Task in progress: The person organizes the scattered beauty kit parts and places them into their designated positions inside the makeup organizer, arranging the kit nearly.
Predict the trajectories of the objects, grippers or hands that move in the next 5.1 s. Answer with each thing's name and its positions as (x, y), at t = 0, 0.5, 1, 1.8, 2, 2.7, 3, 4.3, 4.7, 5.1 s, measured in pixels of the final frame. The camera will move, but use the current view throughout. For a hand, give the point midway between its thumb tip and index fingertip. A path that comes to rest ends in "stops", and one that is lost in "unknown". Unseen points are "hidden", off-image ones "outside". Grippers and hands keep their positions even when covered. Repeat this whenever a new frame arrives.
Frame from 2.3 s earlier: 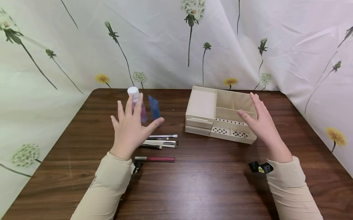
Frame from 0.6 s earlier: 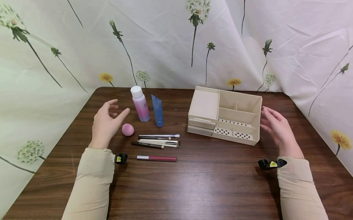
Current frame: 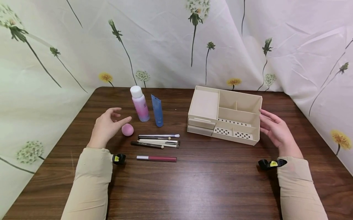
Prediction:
pink makeup sponge: (128, 130) (128, 130) (127, 129) (128, 129) (129, 129) (148, 129) (157, 128) (191, 116) (202, 114) (213, 113)
left hand: (119, 113) (123, 122) (122, 127) (123, 127) (124, 126) (140, 127) (149, 126) (183, 117) (195, 113) (206, 112)

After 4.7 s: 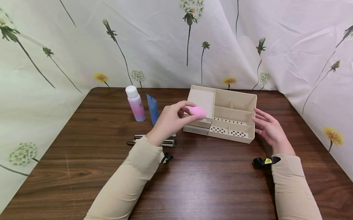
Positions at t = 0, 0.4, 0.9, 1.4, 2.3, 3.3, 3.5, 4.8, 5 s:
pink makeup sponge: (197, 112) (208, 111) (222, 113) (229, 117) (230, 125) (225, 129) (225, 129) (216, 127) (216, 127)
left hand: (191, 112) (202, 111) (216, 113) (223, 117) (223, 125) (215, 132) (215, 134) (223, 129) (219, 128)

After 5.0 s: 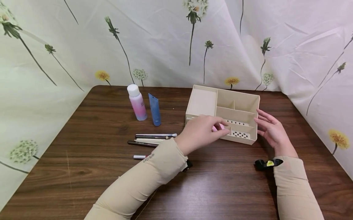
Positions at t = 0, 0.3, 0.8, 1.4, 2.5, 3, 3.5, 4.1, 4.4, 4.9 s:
red-handled makeup brush: (141, 157) (141, 157) (141, 157) (141, 157) (162, 160) (158, 142) (168, 126) (199, 100) (215, 96) (232, 98)
left hand: (221, 129) (215, 127) (197, 131) (174, 145) (154, 161) (160, 142) (173, 119) (197, 100) (212, 98) (228, 100)

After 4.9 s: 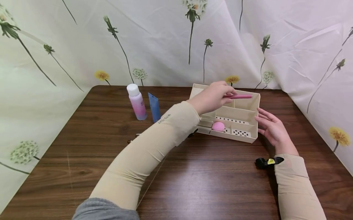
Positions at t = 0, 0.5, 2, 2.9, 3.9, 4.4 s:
red-handled makeup brush: (231, 97) (245, 106) (242, 117) hidden hidden (231, 120)
left hand: (228, 99) (239, 107) (228, 117) (232, 120) (240, 125) (231, 130)

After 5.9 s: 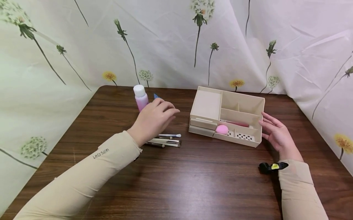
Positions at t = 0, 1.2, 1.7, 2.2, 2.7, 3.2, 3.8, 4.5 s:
blue cosmetic tube: (156, 97) (161, 112) (161, 112) (161, 108) (166, 95) (169, 86) (182, 81) (205, 80)
left hand: (170, 113) (153, 99) (153, 101) (154, 98) (155, 84) (155, 74) (168, 69) (191, 69)

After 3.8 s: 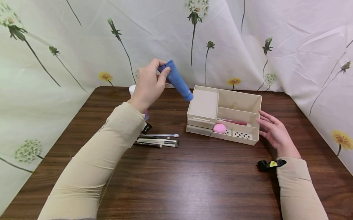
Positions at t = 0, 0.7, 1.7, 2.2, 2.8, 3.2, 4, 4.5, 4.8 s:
blue cosmetic tube: (177, 80) (200, 79) (227, 95) (226, 101) (226, 102) (226, 101) (226, 100) stops
left hand: (162, 68) (186, 68) (220, 87) (218, 97) (219, 98) (219, 97) (219, 91) stops

